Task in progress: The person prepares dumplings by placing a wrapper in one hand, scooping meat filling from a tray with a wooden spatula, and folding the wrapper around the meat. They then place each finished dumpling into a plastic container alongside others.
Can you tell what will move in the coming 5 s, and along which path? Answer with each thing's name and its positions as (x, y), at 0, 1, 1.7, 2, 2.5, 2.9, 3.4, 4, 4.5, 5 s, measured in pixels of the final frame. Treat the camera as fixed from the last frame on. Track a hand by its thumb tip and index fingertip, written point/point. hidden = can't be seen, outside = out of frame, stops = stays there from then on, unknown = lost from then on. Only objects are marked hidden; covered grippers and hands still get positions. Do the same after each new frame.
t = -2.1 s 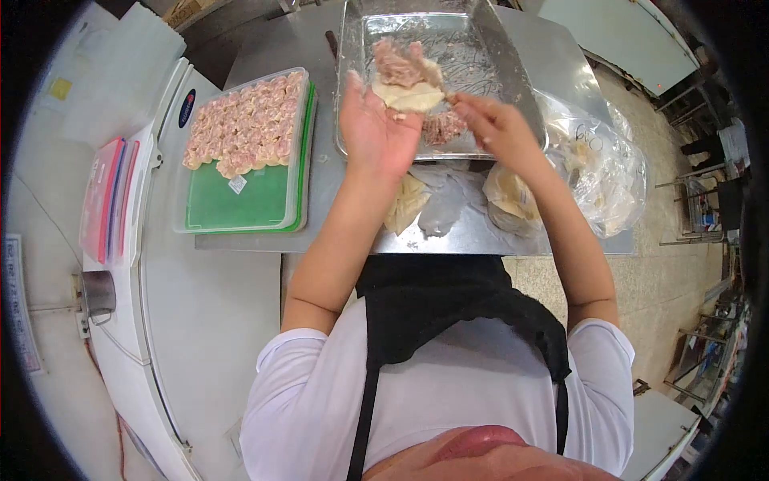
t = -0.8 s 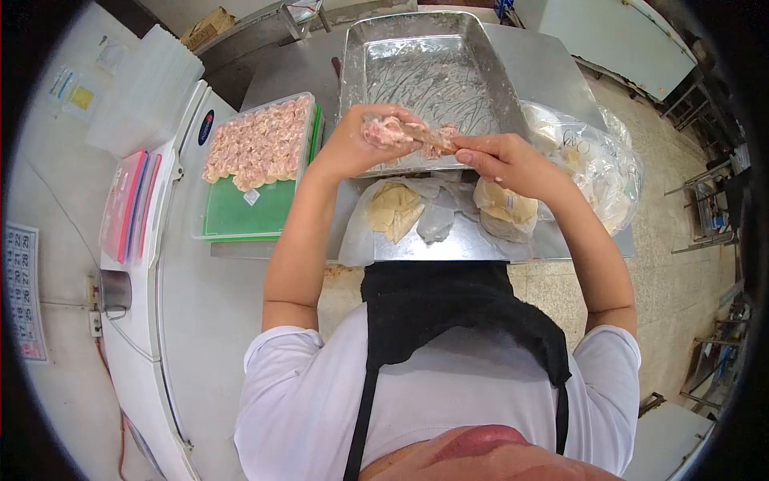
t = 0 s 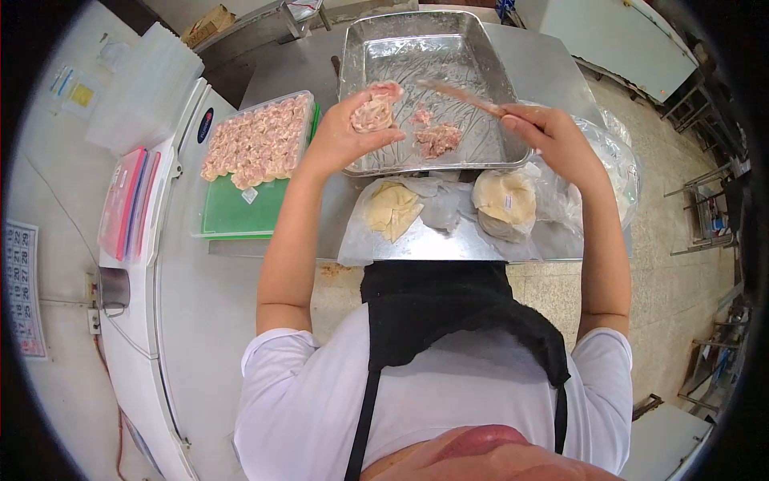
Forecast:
wooden spatula: (466, 99) (424, 128) (460, 115) (459, 139) (438, 142) (443, 143) (423, 142) (440, 110) stops
meat-filled dumpling: (375, 109) (388, 126) (367, 105) (361, 111) (358, 111) (365, 117) (375, 151) (245, 174) (215, 185) (222, 179)
left hand: (398, 133)/(392, 103) (410, 135)/(401, 111) (333, 82)/(382, 88) (349, 92)/(369, 95) (381, 115)/(370, 100) (390, 122)/(377, 100) (405, 166)/(393, 137) (265, 187)/(246, 168) (224, 183)/(198, 169) (234, 180)/(213, 156)
right hand: (508, 118)/(501, 112) (473, 140)/(465, 126) (500, 120)/(509, 140) (490, 132)/(508, 137) (466, 128)/(485, 129) (475, 124)/(485, 142) (473, 135)/(471, 125) (475, 117)/(475, 112) (469, 114)/(474, 110) (470, 113)/(475, 111)

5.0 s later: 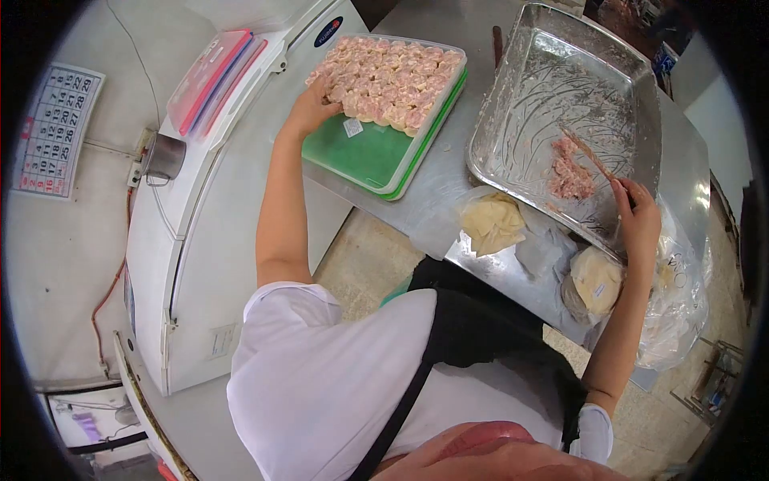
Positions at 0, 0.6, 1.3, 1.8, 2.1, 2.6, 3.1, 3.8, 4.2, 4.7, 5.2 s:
wooden spatula: (590, 155) (592, 159) (596, 167) (592, 164) (606, 153) (615, 135) (615, 153) (594, 158) (592, 172) (574, 212) (578, 198)
round dumpling wrapper: hidden hidden (519, 226) (498, 181) (508, 151) (555, 200) (553, 157) (524, 104) (522, 93) (510, 80) (508, 77)
left hand: (341, 103)/(327, 68) (365, 100)/(367, 71) (520, 240)/(521, 224) (496, 160)/(509, 156) (506, 137)/(530, 129) (545, 176)/(559, 171) (541, 141)/(546, 126) (527, 83)/(537, 92) (523, 78)/(531, 74) (508, 67)/(512, 57) (506, 66)/(510, 54)
right hand: (618, 181)/(622, 179) (619, 182)/(622, 181) (619, 187)/(622, 186) (617, 185)/(620, 184) (617, 178)/(623, 174) (573, 192)/(582, 188) (610, 203)/(612, 196) (624, 179)/(622, 170) (621, 182)/(624, 178) (600, 237)/(606, 232) (602, 212)/(603, 210)

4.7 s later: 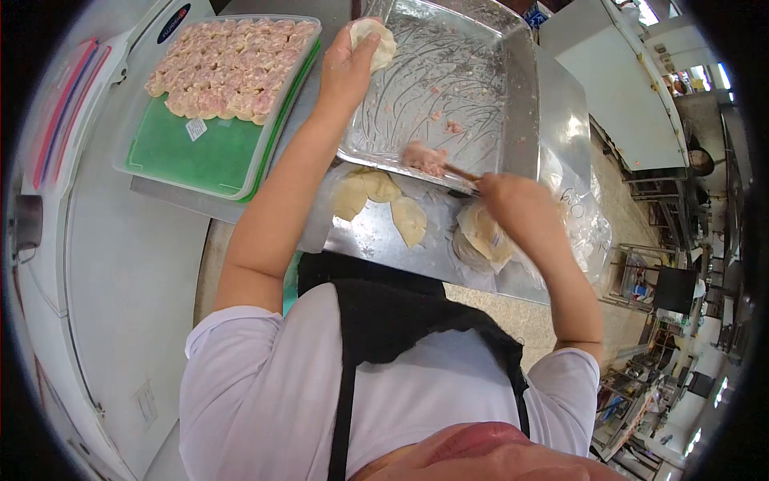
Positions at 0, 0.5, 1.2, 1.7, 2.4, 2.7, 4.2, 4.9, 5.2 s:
wooden spatula: (454, 171) (457, 156) (451, 158) (497, 191) (451, 171) (491, 122) (472, 147) (508, 139) (480, 152)
round dumpling wrapper: (375, 44) (372, 41) (375, 41) (375, 44) (370, 40) (394, 60) (436, 122) (420, 107) (432, 127)
left hand: (374, 31)/(379, 20) (371, 30)/(377, 17) (374, 32)/(379, 19) (376, 34)/(383, 22) (369, 36)/(372, 23) (384, 30)/(400, 25) (449, 156)/(479, 103) (437, 145)/(439, 91) (448, 164)/(444, 130)
right hand: (488, 190)/(493, 184) (486, 166)/(486, 164) (487, 166)/(486, 168) (536, 194)/(547, 200) (473, 167)/(470, 175) (509, 124)/(486, 144) (514, 192)/(499, 179) (536, 178)/(529, 166) (522, 188)/(517, 171)

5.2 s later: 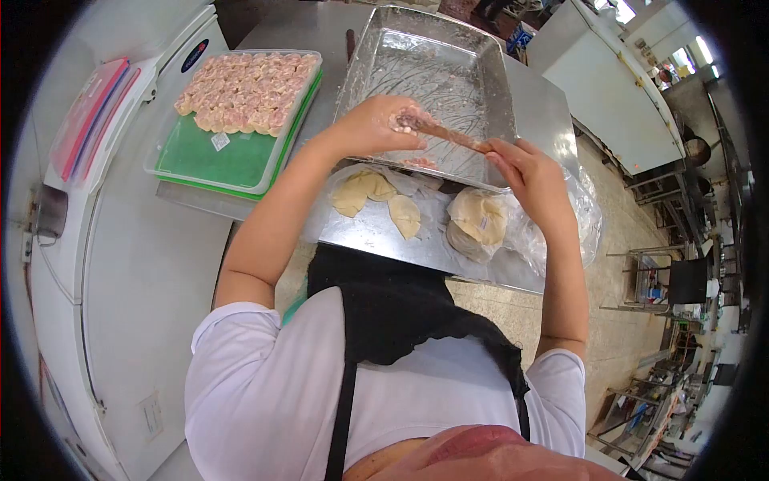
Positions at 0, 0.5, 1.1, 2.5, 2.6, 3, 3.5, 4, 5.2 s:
wooden spatula: (447, 135) (429, 121) (438, 124) (481, 161) (481, 160) (482, 169) (447, 140) (452, 154) (439, 128)
round dumpling wrapper: (407, 121) (387, 108) (170, 124) hidden hidden hidden hidden hidden hidden
round dumpling wrapper: (404, 215) (404, 215) (404, 215) (404, 215) (404, 215) (400, 186) (382, 175) (371, 195) (418, 161)
left hand: (423, 148)/(418, 124) (409, 132)/(402, 104) (182, 124)/(166, 104) (394, 198)/(395, 187) (401, 209)/(402, 196) (398, 179)/(397, 177) (372, 163)/(385, 158) (366, 181)/(380, 174) (408, 148)/(422, 140)
right hand: (486, 157)/(482, 147) (472, 150)/(469, 141) (465, 137)/(467, 132) (521, 175)/(522, 173) (521, 174)/(523, 173) (518, 174)/(524, 180) (481, 154)/(483, 152) (488, 147)/(500, 154) (435, 159)/(435, 160)

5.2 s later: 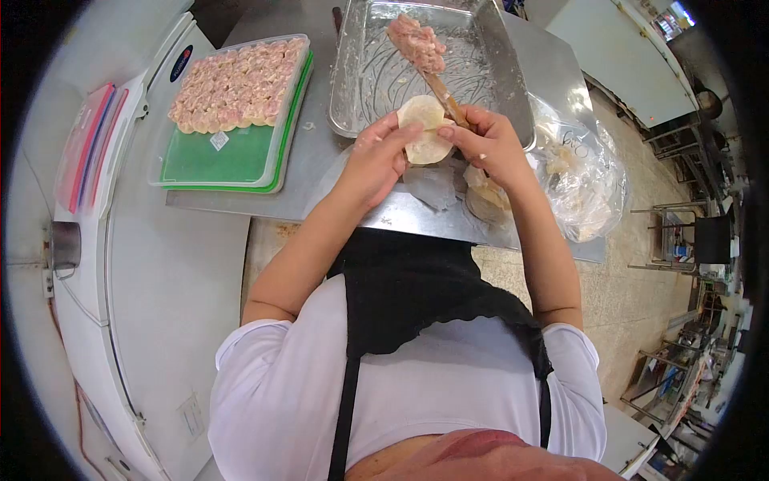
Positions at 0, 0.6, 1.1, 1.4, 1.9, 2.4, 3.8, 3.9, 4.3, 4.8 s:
wooden spatula: (440, 91) (459, 87) (436, 93) (435, 80) (452, 99) (422, 96) (444, 77) (443, 85) stops
round dumpling wrapper: (424, 129) (408, 117) (384, 81) (388, 76) (411, 90) (387, 88) (183, 111) (164, 134) (170, 130) (173, 121)
left hand: (409, 116)/(423, 106) (408, 113)/(402, 103) (334, 58)/(380, 52) (343, 43)/(392, 49) (434, 104)/(438, 39) (410, 108)/(397, 96) (199, 112)/(183, 94) (173, 138)/(155, 121) (178, 126)/(157, 105) (174, 131)/(164, 113)
right hand: (440, 125)/(441, 126) (462, 113)/(461, 127) (486, 111)/(486, 103) (490, 104)/(487, 91) (515, 130)/(505, 125) (469, 114)/(467, 109) (478, 96)/(477, 87) stops

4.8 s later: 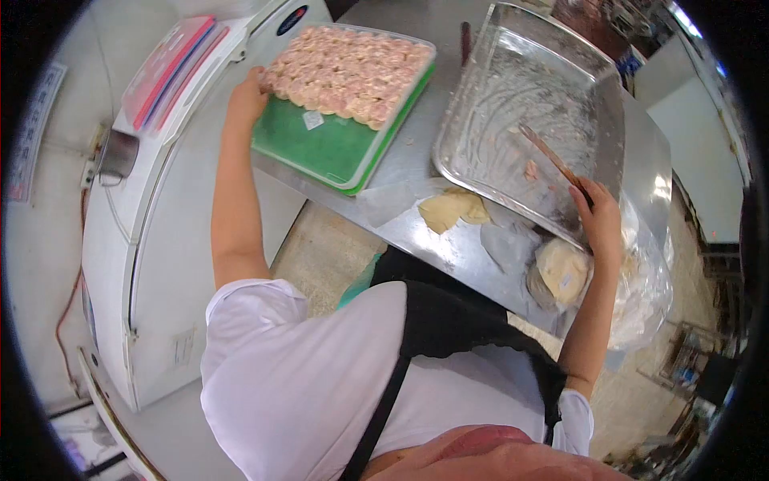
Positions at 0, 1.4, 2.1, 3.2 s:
wooden spatula: (553, 158) (565, 204) (547, 213) (467, 232)
left hand: (268, 90)/(262, 67) (492, 125)/(508, 101) (487, 120)/(497, 90) (413, 210)/(421, 193)
right hand: (576, 185)/(580, 176) (595, 212)/(605, 224) (580, 225)/(587, 232) (492, 265)/(494, 244)

